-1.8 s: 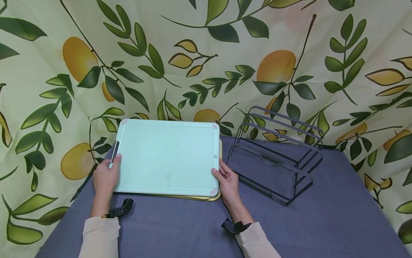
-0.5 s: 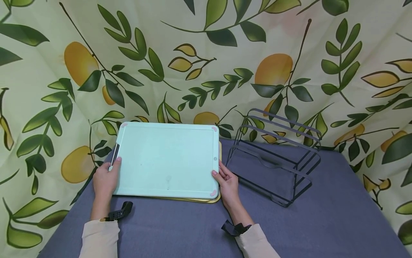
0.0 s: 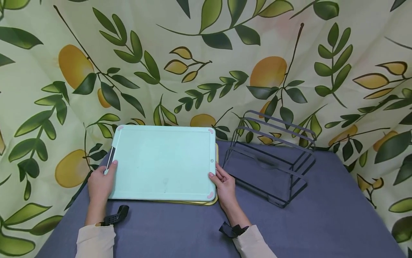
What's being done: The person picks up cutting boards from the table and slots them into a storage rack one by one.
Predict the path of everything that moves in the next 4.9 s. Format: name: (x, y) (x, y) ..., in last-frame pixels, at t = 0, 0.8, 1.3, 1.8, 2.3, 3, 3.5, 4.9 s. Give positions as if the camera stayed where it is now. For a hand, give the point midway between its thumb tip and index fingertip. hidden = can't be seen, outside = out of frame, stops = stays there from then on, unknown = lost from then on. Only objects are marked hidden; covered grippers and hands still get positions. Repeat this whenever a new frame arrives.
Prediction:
mint green cutting board: (163, 162) (163, 162) (163, 163) (163, 162) (162, 164) (163, 162) (163, 161) (167, 149)
left hand: (111, 169) (110, 169) (111, 169) (111, 169) (109, 167) (109, 167) (108, 166) (108, 155)
right hand: (214, 168) (214, 169) (214, 169) (213, 168) (213, 170) (215, 170) (216, 168) (232, 157)

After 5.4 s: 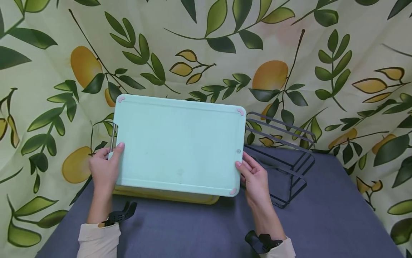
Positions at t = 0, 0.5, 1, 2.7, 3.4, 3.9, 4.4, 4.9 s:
mint green cutting board: (178, 145) (186, 147) (196, 147) (263, 122) (282, 103) (292, 93) (300, 85) (303, 81)
left hand: (118, 153) (127, 150) (136, 147) (201, 120) (216, 99) (227, 88) (235, 83) (239, 79)
right hand: (240, 157) (248, 162) (258, 163) (338, 138) unknown

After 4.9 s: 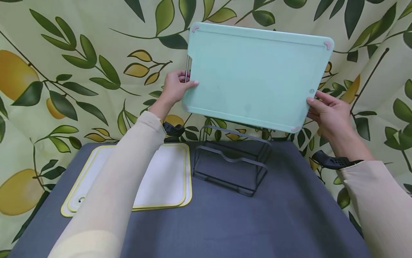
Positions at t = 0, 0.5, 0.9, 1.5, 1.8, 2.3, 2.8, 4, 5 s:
mint green cutting board: (254, 77) (254, 76) (255, 77) (254, 85) (252, 90) (250, 97) (245, 98) (242, 108) (241, 117)
left hand: (196, 78) (196, 79) (198, 79) (199, 84) (199, 89) (198, 96) (196, 99) (194, 111) (195, 119)
right hand: (312, 92) (311, 91) (311, 94) (307, 100) (304, 105) (301, 112) (295, 111) (289, 121) (285, 129)

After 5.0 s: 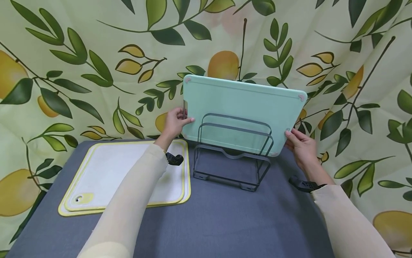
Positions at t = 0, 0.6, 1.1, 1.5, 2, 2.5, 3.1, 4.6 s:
left hand: (192, 118) (193, 120) (189, 119) (167, 129) (136, 147) (114, 163) (101, 170) (86, 176)
right hand: (289, 129) (287, 134) (284, 138) (296, 132) (280, 128) (233, 138) (188, 150) (174, 171)

